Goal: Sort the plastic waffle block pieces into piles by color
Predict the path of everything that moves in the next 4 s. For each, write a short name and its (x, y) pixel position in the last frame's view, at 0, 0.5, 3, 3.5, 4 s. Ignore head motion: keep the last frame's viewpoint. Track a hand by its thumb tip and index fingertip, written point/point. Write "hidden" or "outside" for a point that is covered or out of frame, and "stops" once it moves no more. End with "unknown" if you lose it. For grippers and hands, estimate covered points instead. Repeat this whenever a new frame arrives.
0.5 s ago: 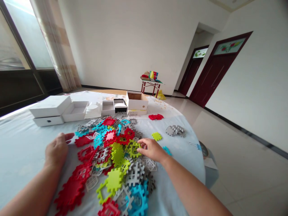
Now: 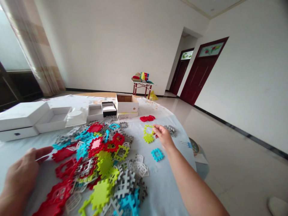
lime green waffle frame piece: (149, 130) (149, 139) stops
lime green waffle frame piece: (122, 153) (122, 153) (146, 134) stops
right hand: (153, 130)/(152, 127) (155, 132)/(155, 128) (142, 141)/(142, 131) (145, 131)/(145, 125) (129, 144)/(127, 139)

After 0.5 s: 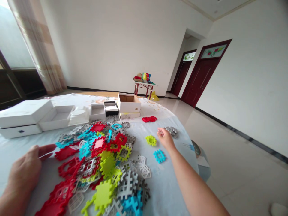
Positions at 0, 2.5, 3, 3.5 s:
lime green waffle frame piece: (124, 154) (148, 135) stops
right hand: (157, 132)/(157, 129) (144, 141)/(145, 131) (147, 132)/(148, 125) (132, 143)/(129, 139)

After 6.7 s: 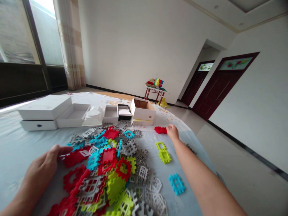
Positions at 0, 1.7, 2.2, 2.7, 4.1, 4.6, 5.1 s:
red waffle frame piece: (123, 169) (160, 130) stops
red waffle window piece: (107, 166) (107, 166) (107, 166) (107, 166) (131, 157) (168, 128) (167, 128)
right hand: (166, 127)/(166, 125) (159, 135)/(162, 129) (165, 127)/(169, 124) (141, 141)/(139, 137) (132, 168)/(130, 150) (166, 128)/(171, 125) (163, 127)/(165, 125)

